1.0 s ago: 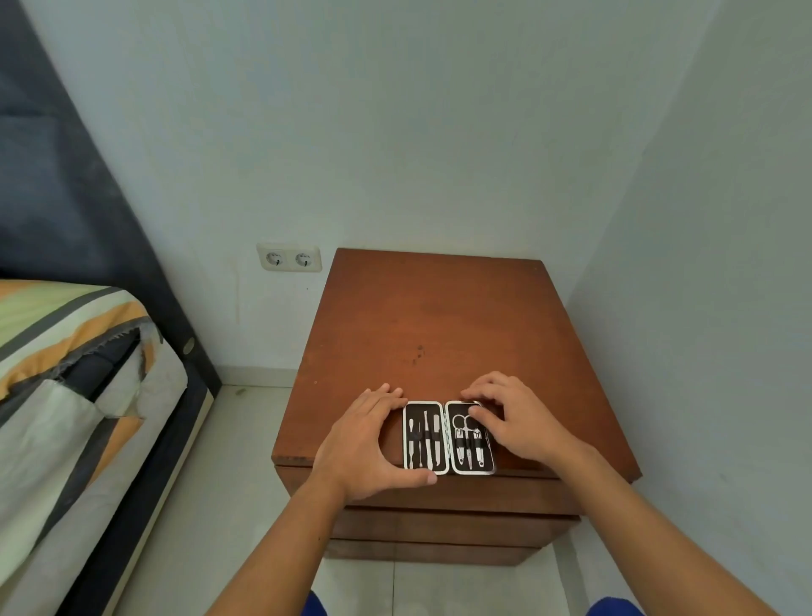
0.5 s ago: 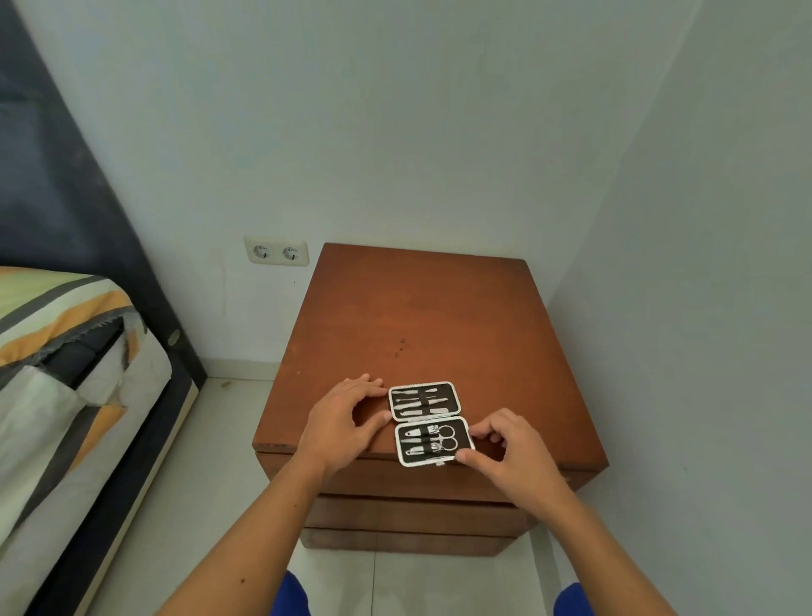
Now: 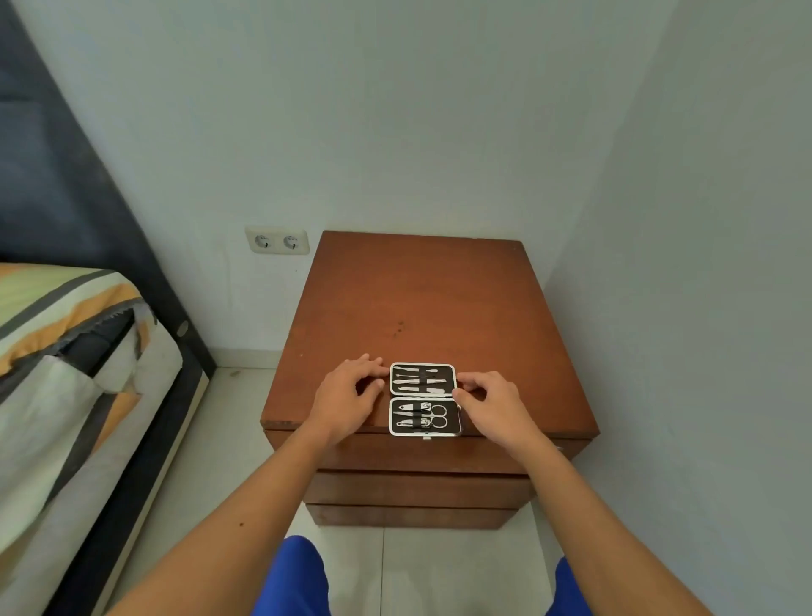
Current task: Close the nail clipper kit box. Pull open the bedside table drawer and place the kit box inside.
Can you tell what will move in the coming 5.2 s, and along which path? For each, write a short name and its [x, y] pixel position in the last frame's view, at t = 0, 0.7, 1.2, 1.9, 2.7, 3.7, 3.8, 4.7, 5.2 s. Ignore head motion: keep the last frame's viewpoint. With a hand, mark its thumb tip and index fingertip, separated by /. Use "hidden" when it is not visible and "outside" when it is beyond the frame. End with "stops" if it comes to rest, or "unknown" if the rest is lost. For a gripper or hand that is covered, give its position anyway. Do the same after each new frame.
checkered nail clipper kit box: [424, 399] [425, 400] [426, 400] [426, 399] [426, 399] [426, 399] [426, 399] [424, 399] [422, 497]
brown wooden drawer with lock: [422, 455] [422, 455] [422, 455] [422, 455] [427, 465] [433, 562] [432, 568] [426, 543] [426, 543]
left hand: [377, 381]/[388, 368] [396, 428]/[389, 394] [404, 409]/[403, 395] [377, 409]/[369, 395] [314, 447]/[265, 430] [285, 572]/[229, 536] [281, 567]/[228, 526] [370, 373]/[364, 344] [369, 376]/[363, 346]
right hand: [455, 392]/[455, 380] [456, 424]/[453, 406] [441, 410]/[444, 389] [463, 428]/[474, 385] [534, 456]/[581, 452] [557, 573]/[636, 553] [551, 569]/[648, 541] [427, 423]/[430, 369] [428, 529]/[422, 468]

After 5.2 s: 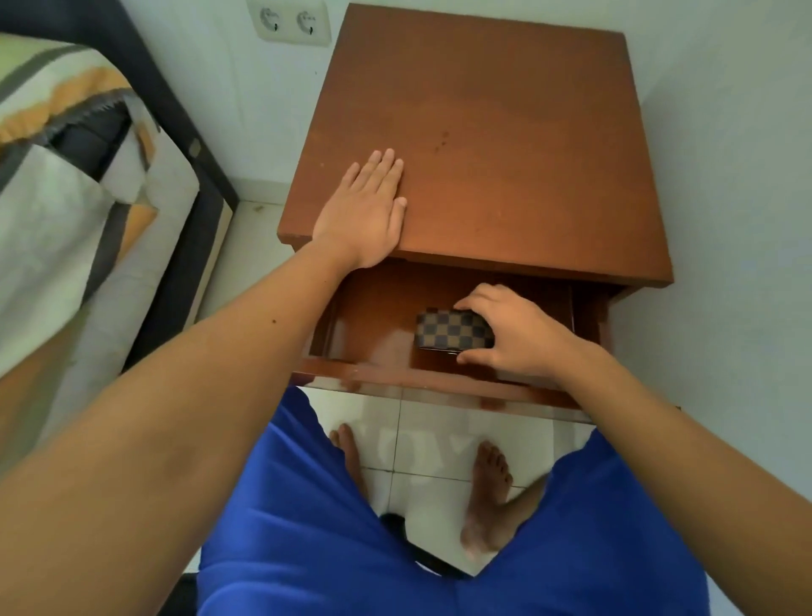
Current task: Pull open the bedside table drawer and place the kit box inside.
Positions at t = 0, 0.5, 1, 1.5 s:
brown wooden drawer with lock: [454, 375] [454, 375] [454, 375] [459, 312]
right hand: [457, 360]/[456, 304] [447, 357]/[451, 301] [448, 394]/[473, 294] [457, 304]/[488, 235]

